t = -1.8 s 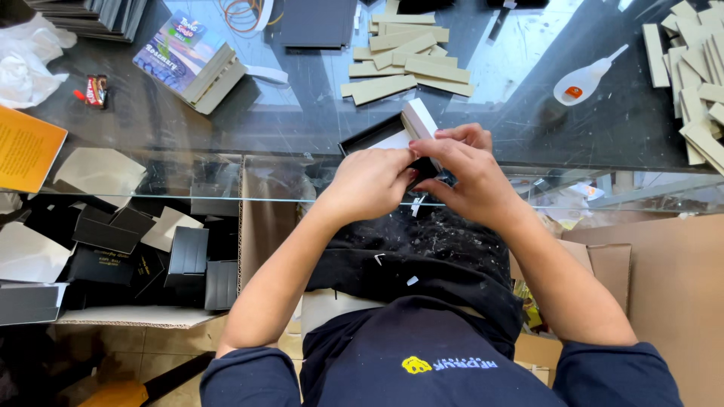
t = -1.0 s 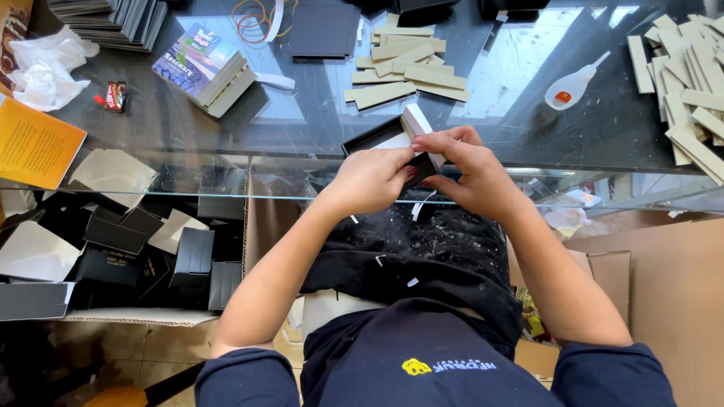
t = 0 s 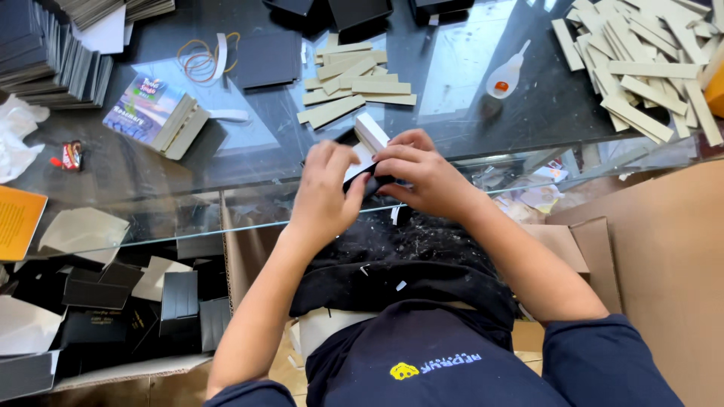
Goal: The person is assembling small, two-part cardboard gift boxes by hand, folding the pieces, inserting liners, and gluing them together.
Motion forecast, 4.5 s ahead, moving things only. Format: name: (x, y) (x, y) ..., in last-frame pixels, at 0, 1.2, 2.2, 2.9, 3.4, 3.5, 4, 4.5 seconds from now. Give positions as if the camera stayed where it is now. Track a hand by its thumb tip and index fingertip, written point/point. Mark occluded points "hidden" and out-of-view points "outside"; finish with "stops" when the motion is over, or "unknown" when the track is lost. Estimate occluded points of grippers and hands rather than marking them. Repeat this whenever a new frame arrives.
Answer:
black cardboard box tray: (360, 162) (361, 183) (354, 168) (358, 163) (368, 163) (372, 170) stops
small white glue bottle: (505, 77) (505, 77) (505, 77) (505, 77) (505, 77) (505, 77) (494, 82) (401, 152)
left hand: (368, 187)/(360, 172) (361, 229)/(341, 208) (349, 193)/(352, 183) (358, 204)/(357, 203) (383, 222)/(349, 190) (387, 223)/(347, 189) (389, 224)/(350, 188) (389, 217)/(348, 188)
right hand: (376, 187)/(373, 173) (392, 197)/(382, 179) (379, 184)/(376, 182) (383, 184)/(388, 184) (376, 199)/(382, 195) (400, 192)/(403, 180) (483, 86)/(488, 86) (408, 146)/(398, 148)

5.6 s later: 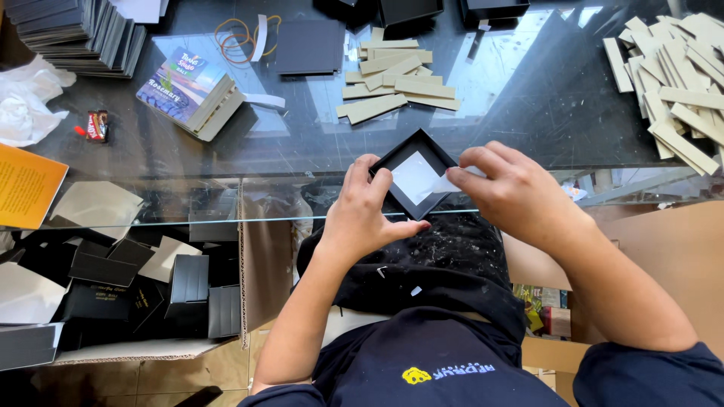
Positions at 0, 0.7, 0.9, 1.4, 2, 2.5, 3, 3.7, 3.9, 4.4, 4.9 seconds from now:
black cardboard box tray: (416, 174) (420, 179) (415, 180) (412, 177) (413, 173) (405, 186) (409, 176) (404, 146) (400, 185) (397, 189) (403, 182)
small white glue bottle: (462, 179) (568, 97) stops
black square liner card: (309, 46) (309, 46) (309, 46) (318, 62) (352, 29) (429, 162) (422, 167) (422, 179) (441, 158) (427, 162) (418, 171)
left hand: (421, 225)/(384, 188) (425, 229)/(391, 178) (421, 231)/(387, 187) (418, 229)/(383, 182) (420, 224)/(384, 176) (422, 226)/(383, 179) (414, 228)/(381, 171) (414, 227)/(382, 169) stops
right hand: (471, 172)/(458, 177) (560, 73)/(600, 48) (364, 75)/(364, 63) (328, 89)/(332, 38) (372, 6)/(372, 5) (460, 151)/(457, 135) (455, 158)/(447, 135) (438, 160)/(432, 150) (453, 140)/(443, 112) (438, 137)/(428, 115) (425, 146)/(416, 124)

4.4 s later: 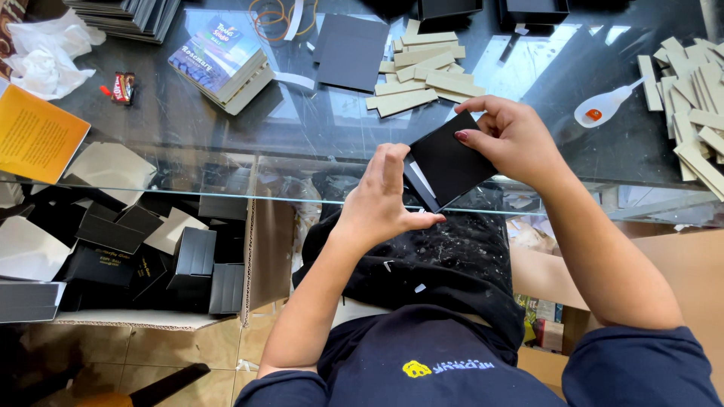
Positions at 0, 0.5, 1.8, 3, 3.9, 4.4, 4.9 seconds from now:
black cardboard box tray: (421, 181) (428, 175) (433, 176) (435, 175) (422, 166) (430, 166) (431, 169)
black square liner card: (452, 158) (442, 166) (438, 172) (438, 174) (427, 171) stops
left hand: (434, 223)/(409, 154) (432, 221)/(410, 154) (406, 158)/(424, 136) (408, 156)/(420, 141) (403, 172)/(411, 154) (400, 180)/(404, 158) (404, 185)/(412, 155)
right hand: (467, 134)/(459, 110) (452, 142)/(445, 118) (455, 168)/(455, 152) (458, 175)/(459, 173) (439, 176)/(437, 148) (437, 184)/(432, 168) (434, 192)/(448, 179)

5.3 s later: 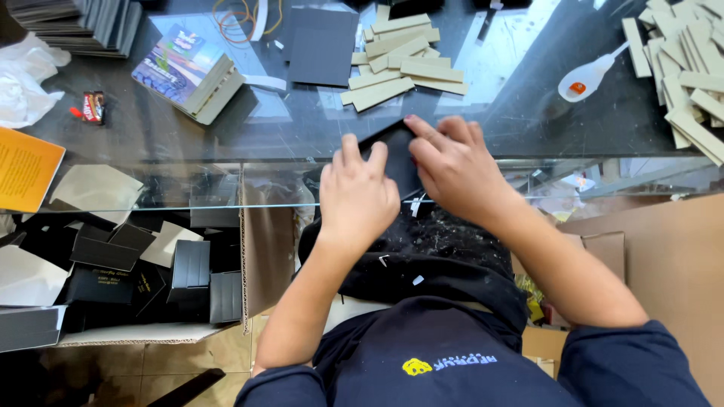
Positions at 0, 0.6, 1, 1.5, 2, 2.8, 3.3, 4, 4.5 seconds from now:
black cardboard box tray: (394, 158) (393, 160) (406, 163) (407, 160) (400, 145) (408, 134) (410, 138) (412, 136) (412, 106)
black square liner card: (397, 162) (394, 166) (405, 165) (407, 164) (399, 150) (407, 139) (410, 141) (412, 140) (412, 107)
left hand: (382, 180)/(376, 151) (377, 184)/(376, 152) (383, 182)/(377, 161) (384, 180)/(377, 159) (381, 157)/(370, 156) (396, 154)/(383, 127) (383, 157)/(387, 127) (390, 158)/(387, 124) (381, 143)/(355, 100)
right hand: (410, 164)/(417, 155) (396, 156)/(398, 135) (421, 175)/(418, 147) (419, 167)/(423, 140) (417, 146)/(405, 123) (417, 140)/(428, 115) (408, 144)/(435, 125) (400, 142)/(440, 134) (436, 71)/(428, 41)

